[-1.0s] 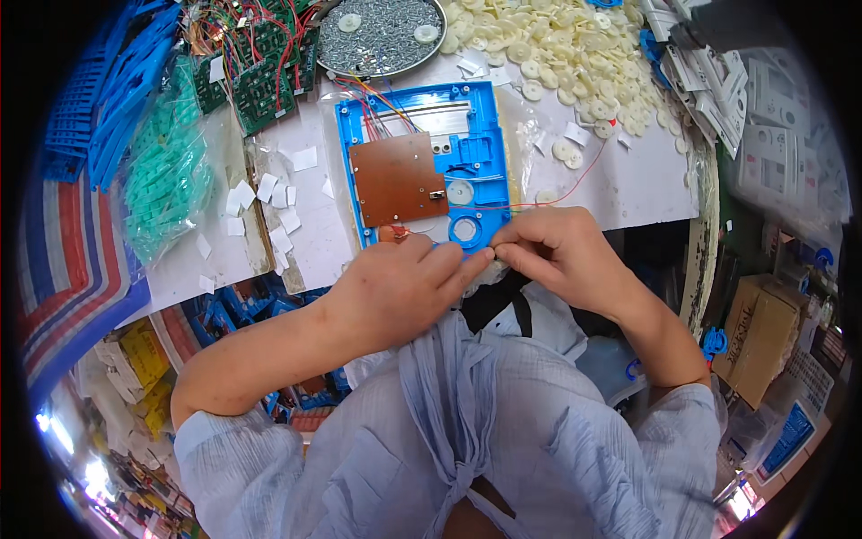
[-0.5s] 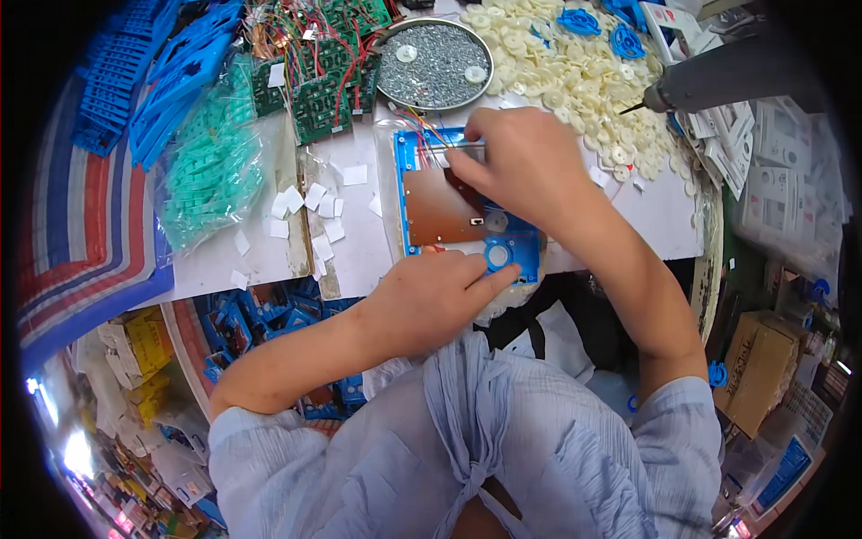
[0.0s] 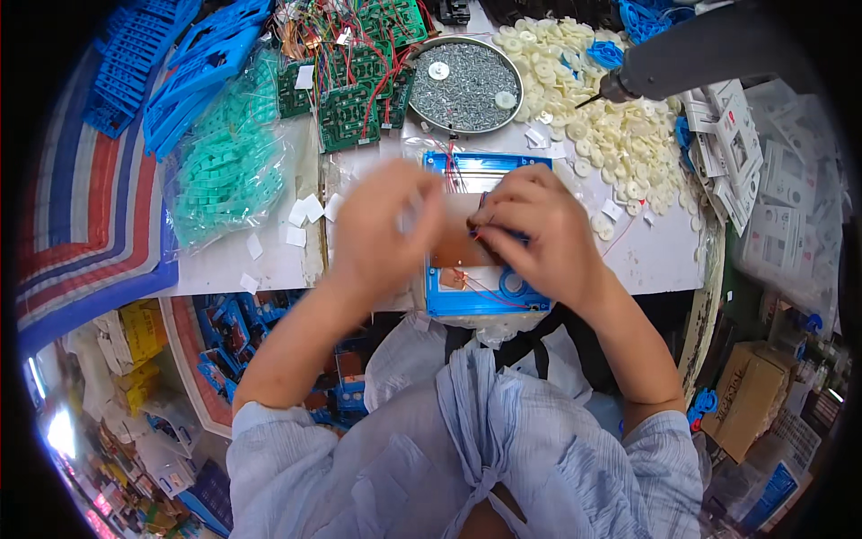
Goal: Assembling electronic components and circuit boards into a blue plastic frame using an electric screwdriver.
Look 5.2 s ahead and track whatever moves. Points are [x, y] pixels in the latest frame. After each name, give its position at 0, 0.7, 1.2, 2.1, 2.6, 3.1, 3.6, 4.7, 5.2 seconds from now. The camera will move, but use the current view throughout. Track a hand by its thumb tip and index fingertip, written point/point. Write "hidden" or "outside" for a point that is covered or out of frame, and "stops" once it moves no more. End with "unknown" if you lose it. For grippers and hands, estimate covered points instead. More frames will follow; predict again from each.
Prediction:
bunch of thin colored circuit board wires: [454, 172] [442, 157] [423, 188] [418, 187] [473, 160] [459, 172] [454, 175] [500, 179] [497, 208]
left hand: [431, 200]/[446, 161] [424, 136]/[423, 128] [388, 186]/[380, 186] [389, 186]/[384, 185] [395, 204]/[392, 187] [435, 167]/[427, 158] [446, 152]/[431, 142] [484, 182]/[481, 172] [493, 181]/[489, 174]
right hand: [493, 226]/[488, 214] [460, 182]/[480, 176] [444, 176]/[462, 189] [440, 187]/[447, 185] [472, 167]/[478, 165] [490, 180]/[489, 173] [488, 196]/[484, 166] [518, 180]/[520, 170] [513, 243]/[513, 234]

